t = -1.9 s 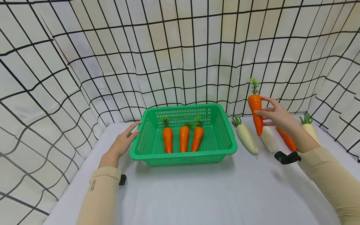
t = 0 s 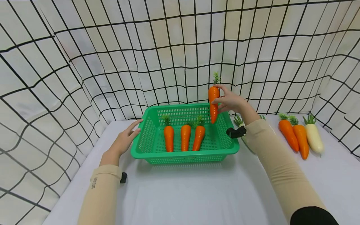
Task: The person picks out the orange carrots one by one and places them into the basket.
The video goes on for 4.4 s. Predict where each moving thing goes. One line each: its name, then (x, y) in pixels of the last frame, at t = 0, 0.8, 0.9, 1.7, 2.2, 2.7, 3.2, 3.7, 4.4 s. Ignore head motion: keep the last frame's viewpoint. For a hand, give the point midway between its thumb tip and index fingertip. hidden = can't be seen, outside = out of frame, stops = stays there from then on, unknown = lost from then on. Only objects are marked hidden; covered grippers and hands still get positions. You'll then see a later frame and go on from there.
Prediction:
orange carrot with green top: (214, 103) (208, 114) (207, 116) (208, 127) (202, 136) stops
right hand: (206, 94) (199, 105) (198, 107) (195, 121) (193, 129) (194, 129) (194, 122) (202, 115) (240, 112)

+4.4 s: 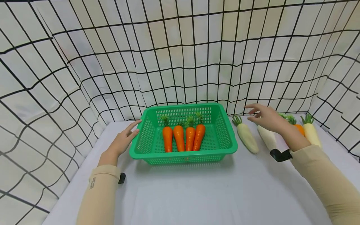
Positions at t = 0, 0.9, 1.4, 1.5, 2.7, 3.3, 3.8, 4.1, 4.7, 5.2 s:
orange carrot with green top: hidden (286, 134) (283, 134) (282, 134) (281, 126) (271, 116) (254, 112) (241, 110) (225, 104) (216, 103)
right hand: (238, 112) (275, 127) unknown

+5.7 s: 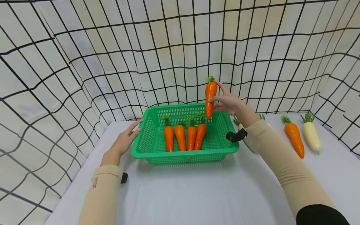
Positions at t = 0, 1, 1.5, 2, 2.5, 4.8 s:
orange carrot with green top: (210, 99) (202, 119) (208, 127) (206, 133) (205, 137) (206, 137)
right hand: (205, 91) (193, 111) (197, 118) (197, 125) (197, 130) unknown

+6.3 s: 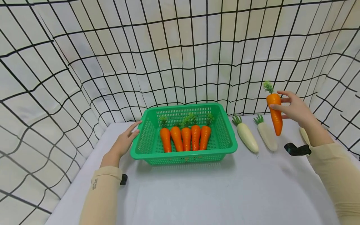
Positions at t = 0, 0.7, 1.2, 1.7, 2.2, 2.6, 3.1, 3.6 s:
lighter orange carrot with green top: (276, 112) (237, 106) (219, 111) (211, 114) (208, 123) (211, 130) (209, 135) (207, 135)
right hand: (266, 98) (227, 91) (208, 99) (198, 103) (196, 112) (198, 118) (198, 126) (197, 130)

